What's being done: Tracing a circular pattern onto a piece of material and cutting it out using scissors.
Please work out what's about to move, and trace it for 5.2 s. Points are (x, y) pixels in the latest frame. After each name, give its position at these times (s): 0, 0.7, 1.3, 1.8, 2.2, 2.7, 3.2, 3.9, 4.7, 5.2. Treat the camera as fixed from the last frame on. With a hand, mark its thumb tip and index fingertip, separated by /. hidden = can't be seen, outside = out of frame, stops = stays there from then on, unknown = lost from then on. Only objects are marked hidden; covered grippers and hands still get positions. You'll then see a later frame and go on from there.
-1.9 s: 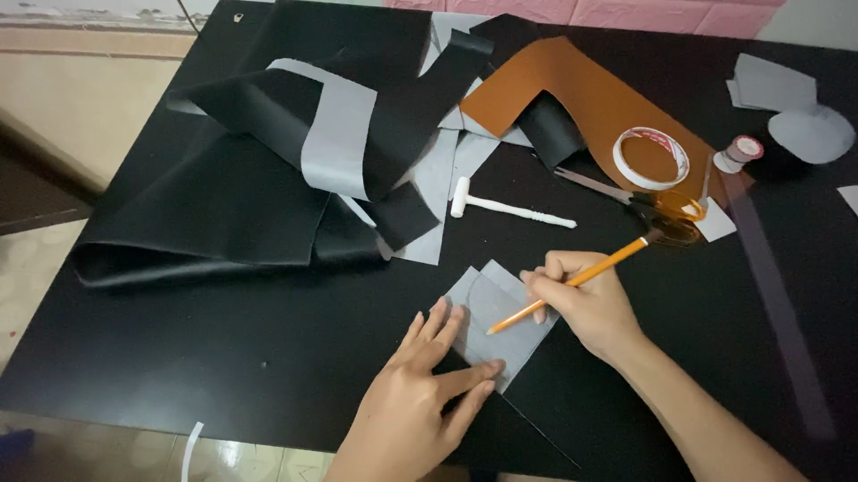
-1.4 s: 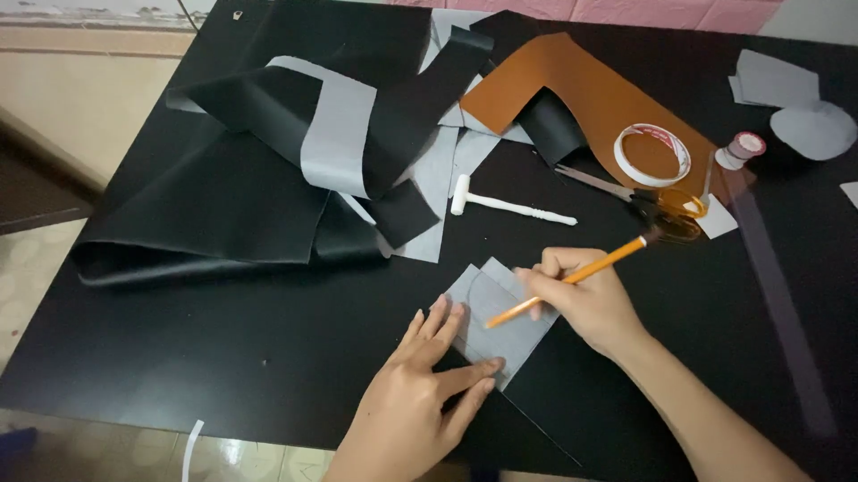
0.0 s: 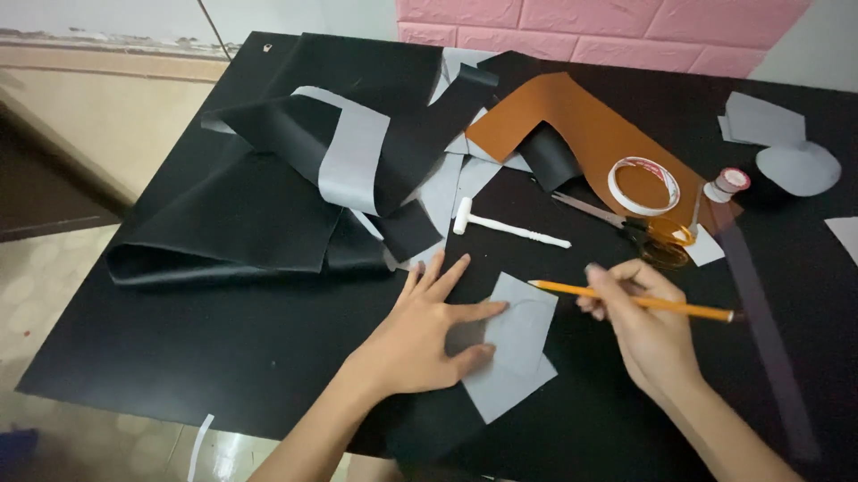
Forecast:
orange pencil: (635, 301) (597, 320) (594, 316) (592, 322) (596, 317) (601, 318) (618, 311) (587, 337) (578, 345) (575, 347)
small folded grey piece with traced curve: (519, 323) (513, 318) (513, 319) (514, 317) (514, 318) (515, 319) (515, 318) (502, 336) stops
left hand: (489, 351)/(510, 304) (477, 331)/(500, 301) (478, 333)/(501, 300) (478, 329)/(501, 301) (478, 330)/(501, 300) (478, 327)/(500, 300) (471, 326)/(501, 303) (456, 328)/(505, 315) stops
right hand: (593, 275)/(594, 283) (557, 304)/(560, 322) (558, 304)/(562, 322) (554, 317)/(569, 339) (558, 309)/(572, 333) (558, 317)/(578, 339) (583, 303)/(621, 323) (547, 323)/(555, 344) (542, 333)/(549, 353) (538, 342)/(553, 366)

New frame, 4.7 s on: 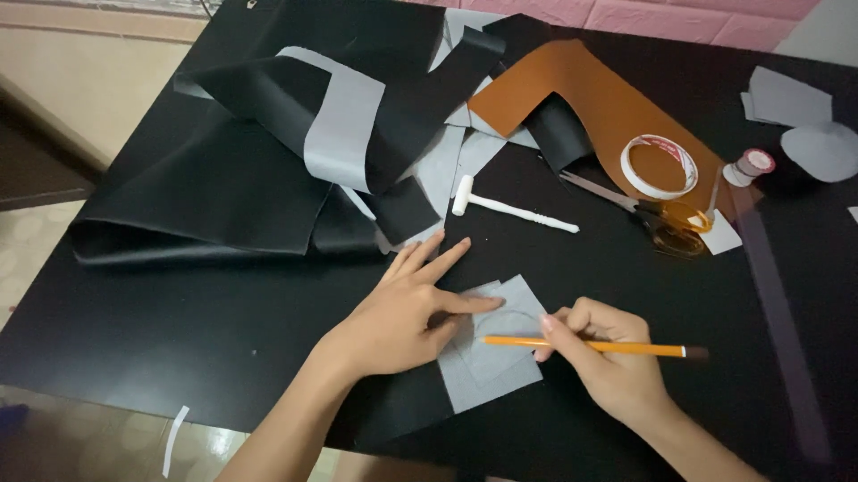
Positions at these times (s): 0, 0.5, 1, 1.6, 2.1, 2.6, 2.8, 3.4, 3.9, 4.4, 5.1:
orange pencil: (594, 347) (591, 350) (594, 349) (599, 349) (687, 313) (616, 273) (636, 271) stops
small folded grey piece with traced curve: (501, 327) (502, 325) (504, 327) (504, 326) (511, 329) (521, 309) (530, 286) (559, 191) (554, 202) (558, 211) (555, 214)
left hand: (452, 319)/(502, 305) (455, 319)/(504, 302) (456, 320)/(505, 304) (456, 318)/(505, 304) (488, 306)/(488, 260) (513, 353)/(496, 267) (516, 315)/(508, 276) (571, 191)/(560, 201) (551, 205)/(543, 172) (570, 206)/(552, 193) (566, 204)/(550, 192)
right hand: (545, 325)/(552, 346) (541, 334)/(557, 360) (542, 334)/(552, 353) (540, 336)/(569, 360) (628, 246)/(640, 302) (579, 281)/(601, 272) (585, 267)/(601, 262) (575, 202)/(552, 208) (578, 226)/(606, 174) (572, 223)/(573, 199) (568, 227)/(565, 208)

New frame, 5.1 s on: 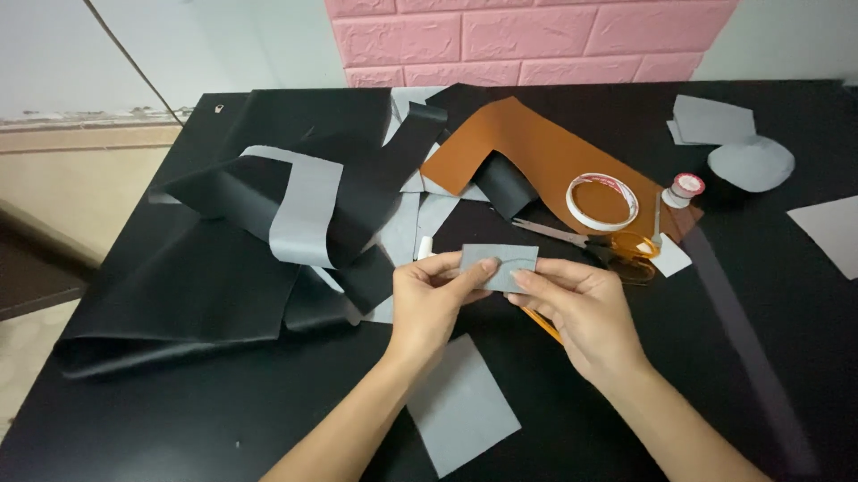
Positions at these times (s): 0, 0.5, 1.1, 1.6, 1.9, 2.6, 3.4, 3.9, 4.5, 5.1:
small folded grey piece with traced curve: (500, 268) (513, 254) (503, 255) (498, 257) (497, 257) (498, 259) (498, 258) (498, 257) (501, 255) (482, 273)
left hand: (505, 260)/(492, 248) (492, 249)/(478, 239) (515, 267)/(511, 285) (505, 265)/(511, 287) (505, 263)/(507, 288) (501, 270)/(501, 292) (504, 270)/(497, 292) (495, 255)/(492, 269) (485, 260)/(492, 282) (447, 248)/(462, 266)
right hand: (514, 278)/(511, 258) (516, 277)/(513, 279) (512, 276)/(506, 283) (500, 286)/(500, 286) (503, 286)/(498, 282) (511, 284)/(501, 285) (515, 284)/(501, 288) (500, 283)/(498, 287) (505, 288)/(494, 276) (484, 307)/(474, 295)

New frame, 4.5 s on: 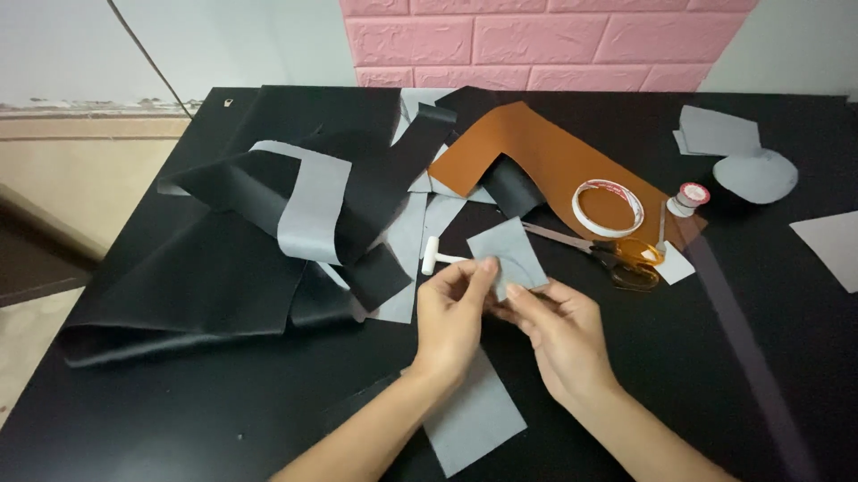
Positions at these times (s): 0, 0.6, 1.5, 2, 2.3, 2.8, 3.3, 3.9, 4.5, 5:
small folded grey piece with traced curve: (508, 257) (489, 274) (503, 289) (502, 293) (504, 286) (482, 276) (480, 273) (464, 261) (499, 283) (527, 274)
orange-handled scissors: (598, 249) (598, 249) (598, 249) (598, 249) (598, 249) (598, 249) (601, 248) (648, 285) (534, 271) (576, 267)
left hand: (492, 261)/(499, 283) (456, 249)/(469, 267) (478, 250)/(492, 267) (486, 263)/(483, 279) (489, 250)/(493, 270) (464, 246)/(461, 263) (456, 240)/(455, 262) (433, 227)/(438, 257) (477, 255)/(473, 276) (528, 296)/(524, 280)
right hand: (511, 290)/(500, 278) (490, 308)/(480, 296) (503, 300)/(503, 314) (490, 306)/(495, 326) (505, 300)/(508, 317) (628, 268)/(612, 227) (631, 286)/(610, 220) (637, 324)/(636, 285) (496, 307)/(507, 274) (518, 301)/(544, 256)

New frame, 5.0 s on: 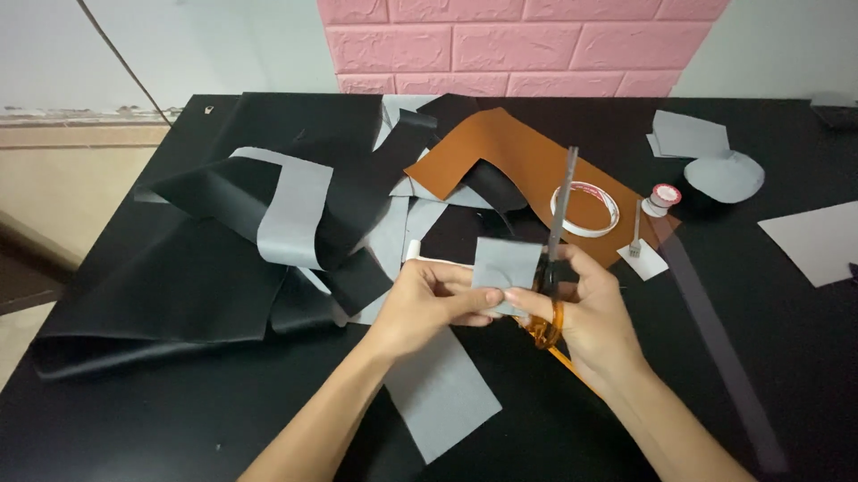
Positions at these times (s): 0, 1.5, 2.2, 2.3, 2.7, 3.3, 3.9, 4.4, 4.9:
small folded grey piece with traced curve: (505, 274) (492, 261) (439, 219) (440, 221) (458, 231) stops
orange-handled scissors: (552, 266) (556, 262) (499, 299) (489, 304) (492, 299) stops
left hand: (506, 296)/(504, 281) (481, 255)/(484, 257) (439, 238)/(439, 245) (442, 240)/(438, 248) (457, 253)/(454, 259) (457, 253)/(458, 258) (457, 250)/(443, 274) stops
right hand: (497, 301)/(522, 257) (509, 301)/(537, 265) (486, 327)/(474, 307) (475, 330)/(466, 308) (473, 323)/(467, 301) (482, 323)/(475, 312) stops

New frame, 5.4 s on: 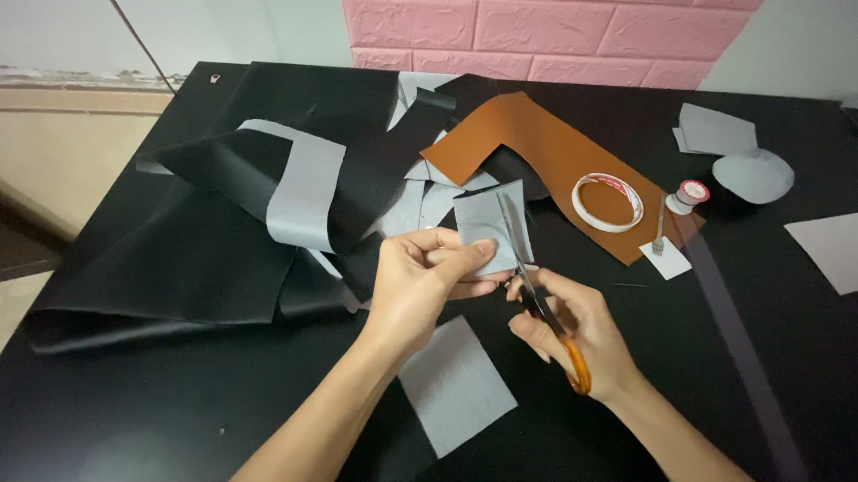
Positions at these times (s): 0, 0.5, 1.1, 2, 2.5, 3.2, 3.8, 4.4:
small folded grey piece with traced curve: (492, 228) (489, 228) (489, 232) (496, 241) (495, 244) (499, 260) (495, 262) (490, 267)
left hand: (493, 244)/(488, 259) (493, 242)/(489, 250) (488, 245)/(486, 251) (494, 258)/(489, 262) (491, 257)/(486, 263) (495, 276)/(492, 277) (493, 277)/(492, 276) (484, 286)/(485, 280)
right hand: (508, 320)/(506, 308) (499, 318)/(504, 299) (497, 323)/(504, 305) (501, 318)/(511, 322) (503, 325)/(517, 328) (503, 330)/(519, 342) (503, 331)/(519, 336) (504, 339)/(522, 341)

